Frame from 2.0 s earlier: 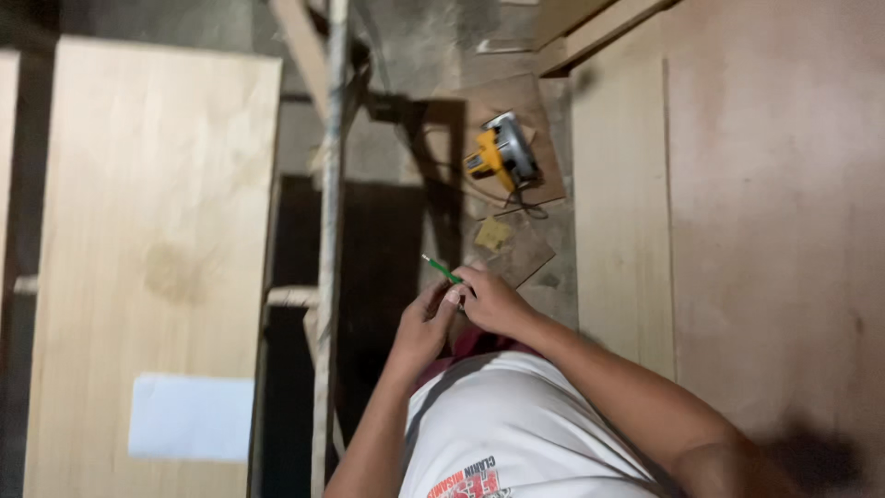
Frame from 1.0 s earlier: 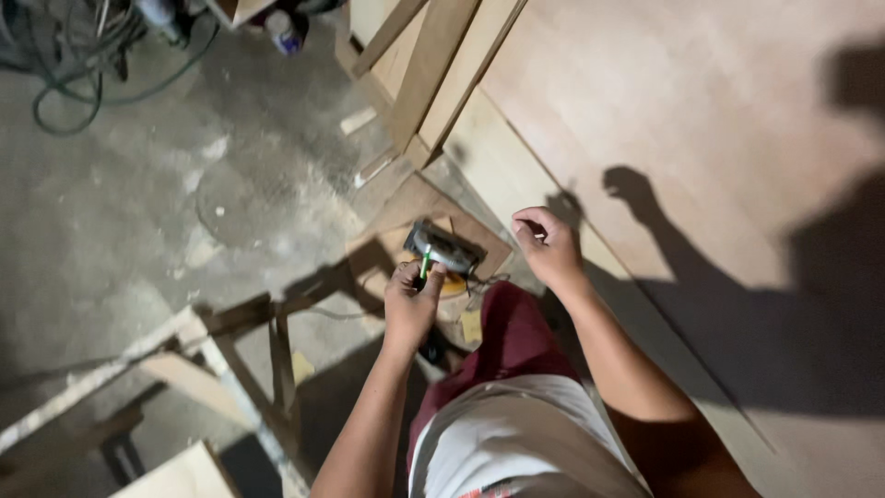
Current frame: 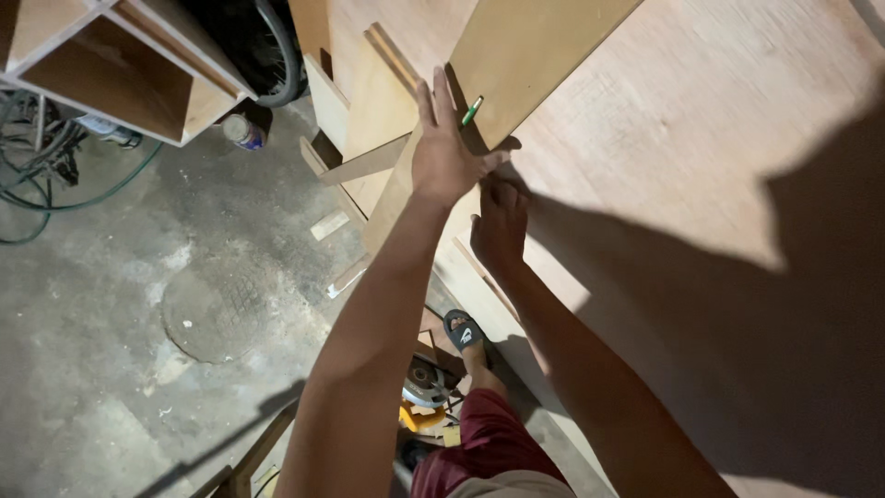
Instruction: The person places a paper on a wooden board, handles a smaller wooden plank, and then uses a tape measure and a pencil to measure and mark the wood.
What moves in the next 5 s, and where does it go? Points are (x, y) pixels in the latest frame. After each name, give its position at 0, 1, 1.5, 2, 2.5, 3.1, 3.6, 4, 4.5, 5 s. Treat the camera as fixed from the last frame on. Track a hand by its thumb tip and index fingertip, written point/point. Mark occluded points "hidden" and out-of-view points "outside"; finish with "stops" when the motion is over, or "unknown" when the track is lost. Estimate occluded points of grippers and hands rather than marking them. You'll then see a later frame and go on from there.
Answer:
green pencil: (469, 116) (407, 151) (418, 129) (396, 144) (355, 454) outside outside outside outside outside
short light wooden panel: (463, 228) (440, 243) (495, 309) (522, 342) (373, 391) outside outside outside outside outside
long narrow brown plank: (505, 76) (470, 66) (469, 63) (486, 82) (486, 82) (486, 82) (486, 82) hidden hidden hidden
left hand: (508, 165)/(434, 79) (462, 202)/(382, 100) (481, 171)/(399, 71) (437, 143)/(413, 129) (380, 444)/(393, 426) outside outside outside outside unknown
right hand: (478, 227)/(484, 178) (456, 265)/(469, 255) (574, 388)/(615, 401) (613, 434)/(615, 395) (469, 448)/(483, 430) outside outside outside/(328, 454) outside outside

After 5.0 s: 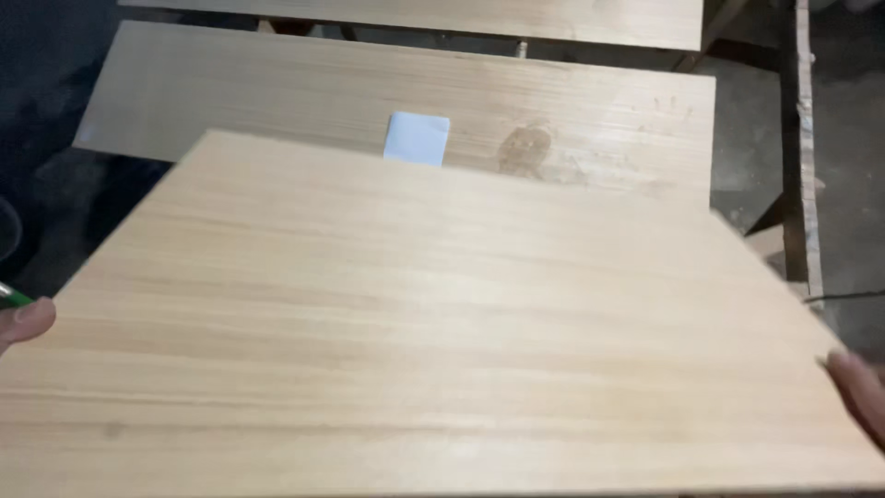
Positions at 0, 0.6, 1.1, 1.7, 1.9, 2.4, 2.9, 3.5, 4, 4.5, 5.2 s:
green pencil: (171, 240) (250, 98) (261, 81) (294, 106) (303, 122) (276, 137) (241, 172) (213, 146) (310, 198) (291, 194) (287, 136)
short light wooden panel: (442, 325) (497, 126) (485, 96) (468, 110) (465, 113) (472, 119) (472, 119) (472, 119) (471, 125) (456, 118) (531, 36)
folded white paper: (416, 142) (416, 142) (416, 142) (413, 197) (440, 218) (422, 189) (270, 148) (243, 124) stops
right hand: (826, 349)/(813, 391) (726, 155)/(738, 177) (707, 164)/(719, 159) (434, 221)/(460, 231) (458, 252)/(469, 252) (455, 217)/(457, 213) (314, 174)/(323, 176) (440, 209)/(442, 223) (441, 204)/(453, 217) (457, 158)/(469, 178) (525, 99)/(527, 107)

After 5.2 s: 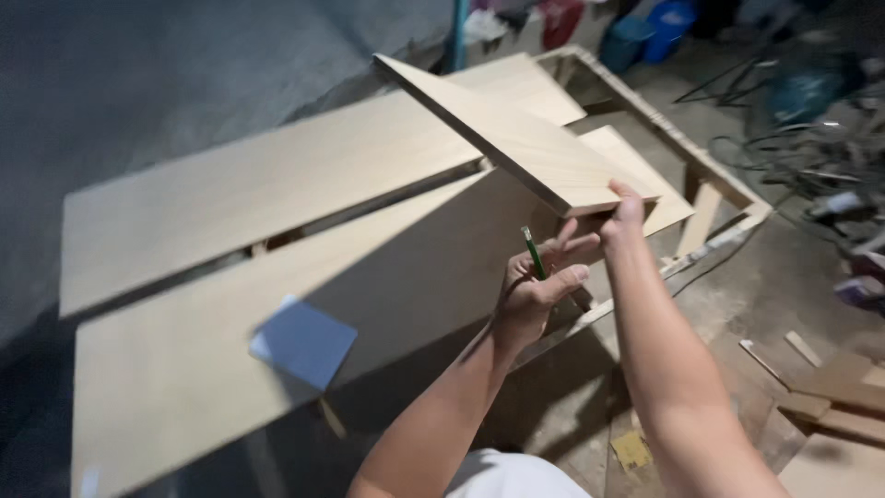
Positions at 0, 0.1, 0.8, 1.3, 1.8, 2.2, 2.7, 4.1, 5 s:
green pencil: (536, 259) (530, 242) (560, 231) (463, 277) (404, 304) (442, 294) (444, 288) (444, 219) (434, 246)
short light wooden panel: (519, 145) (511, 126) (529, 122) (549, 219) (547, 243) (580, 238) (593, 243) (615, 209) (608, 221)
left hand: (589, 275)/(577, 229) (587, 261)/(572, 207) (602, 261)/(604, 203) (485, 361)/(503, 351) (437, 307)/(428, 300) (488, 311)/(476, 309) (462, 288)/(475, 308) (473, 209)/(484, 201) (467, 241)/(477, 234)
right hand: (605, 165)/(586, 175) (603, 159)/(589, 173) (620, 162)/(604, 177) (611, 236)/(598, 250) (607, 283)/(604, 301) (659, 299)/(678, 290) (701, 337)/(701, 319) (770, 282)/(747, 276) (751, 308)/(732, 299)

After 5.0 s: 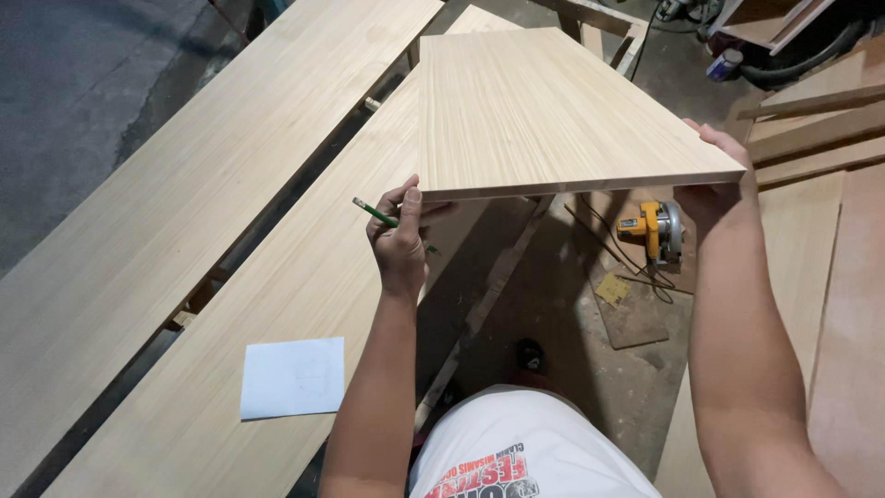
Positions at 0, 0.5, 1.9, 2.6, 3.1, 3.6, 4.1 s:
green pencil: (387, 221) (388, 233) (358, 301) (352, 309) (359, 336) (384, 332) (360, 330)
short light wooden panel: (539, 108) (538, 118) (491, 160) (481, 168) (476, 167) (446, 177) (440, 185)
left hand: (419, 200)/(424, 187) (418, 215)/(429, 209) (375, 280)/(377, 281) (367, 287)/(376, 306) (382, 318)/(381, 324) (400, 321)/(391, 331) (362, 313)/(346, 322)
right hand: (703, 134)/(682, 133) (696, 153)/(672, 145) (586, 252)/(578, 250) (553, 271)/(550, 269) (539, 270)/(535, 280) (481, 282)/(484, 294) (517, 143)/(519, 152)

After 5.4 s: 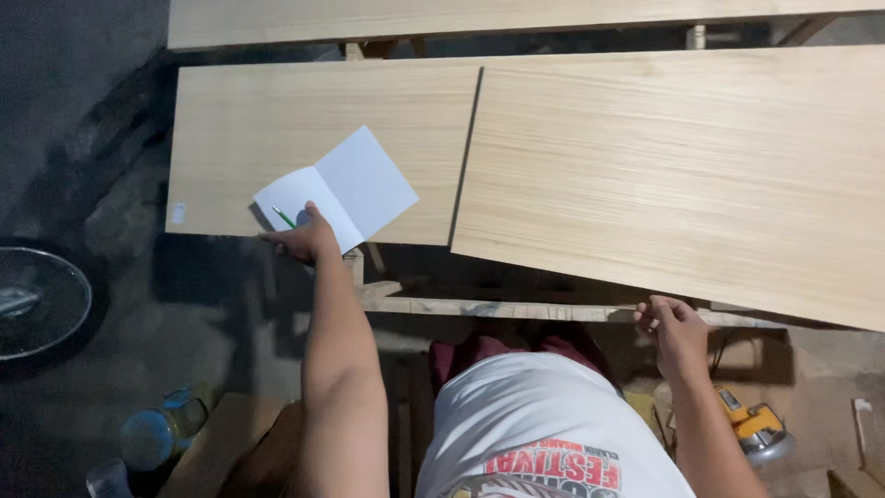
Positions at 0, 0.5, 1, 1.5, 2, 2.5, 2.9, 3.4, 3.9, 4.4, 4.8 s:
green pencil: (289, 221) (306, 236) (346, 193) (362, 221) (323, 244) (347, 239) (400, 206) (396, 193) (599, 311) (669, 418) outside
short light wooden panel: (684, 187) (684, 187) (684, 187) (684, 187) (684, 187) (692, 199) (696, 195) (704, 191) (712, 227) stops
folded white paper: (339, 194) (351, 184) (366, 190) (364, 222) (361, 226) (390, 236) (434, 222) (438, 211) (450, 217) stops
left hand: (308, 206)/(258, 241) (328, 233)/(313, 240) (359, 216)/(348, 213) (379, 233)/(360, 224) (357, 236)/(310, 245) (371, 239)/(343, 237) (430, 220)/(400, 204) (417, 205)/(393, 196) (606, 330)/(608, 317) (670, 436)/(671, 436) outside
right hand: (658, 305)/(656, 306) (579, 284)/(579, 287) (519, 267)/(517, 267) (514, 282)/(505, 258) (521, 283)/(493, 241) (525, 271)/(494, 233) (506, 271)/(489, 234) (506, 269)/(495, 249) (610, 355)/(611, 343) (687, 472)/(686, 456) outside

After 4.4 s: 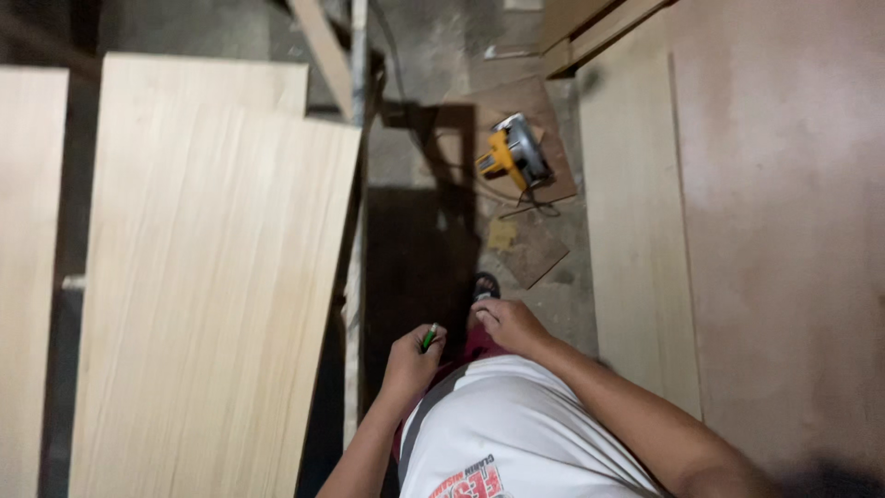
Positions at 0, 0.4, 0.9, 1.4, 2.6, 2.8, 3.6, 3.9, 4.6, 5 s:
green pencil: (429, 339) (520, 277) (673, 329) outside (703, 304) (586, 262) (253, 442) (259, 426) (263, 427) (302, 305)
yellow and black tape measure: hidden hidden hidden outside (699, 250) (501, 255) (254, 455) (281, 433) (283, 418) (303, 324)
left hand: (443, 342)/(447, 334) (527, 298)/(530, 287) (667, 348)/(676, 346) outside (695, 249)/(703, 248) (530, 277)/(534, 264) (234, 463)/(231, 445) (278, 440)/(270, 431) (294, 478)/(287, 474) outside
right hand: (482, 314)/(472, 307) (552, 278)/(544, 261) (850, 399)/(849, 387) outside (756, 315)/(774, 279) (534, 307)/(530, 279) (271, 473)/(253, 461) (301, 457)/(283, 441) (302, 433)/(291, 428) (324, 316)/(324, 307)

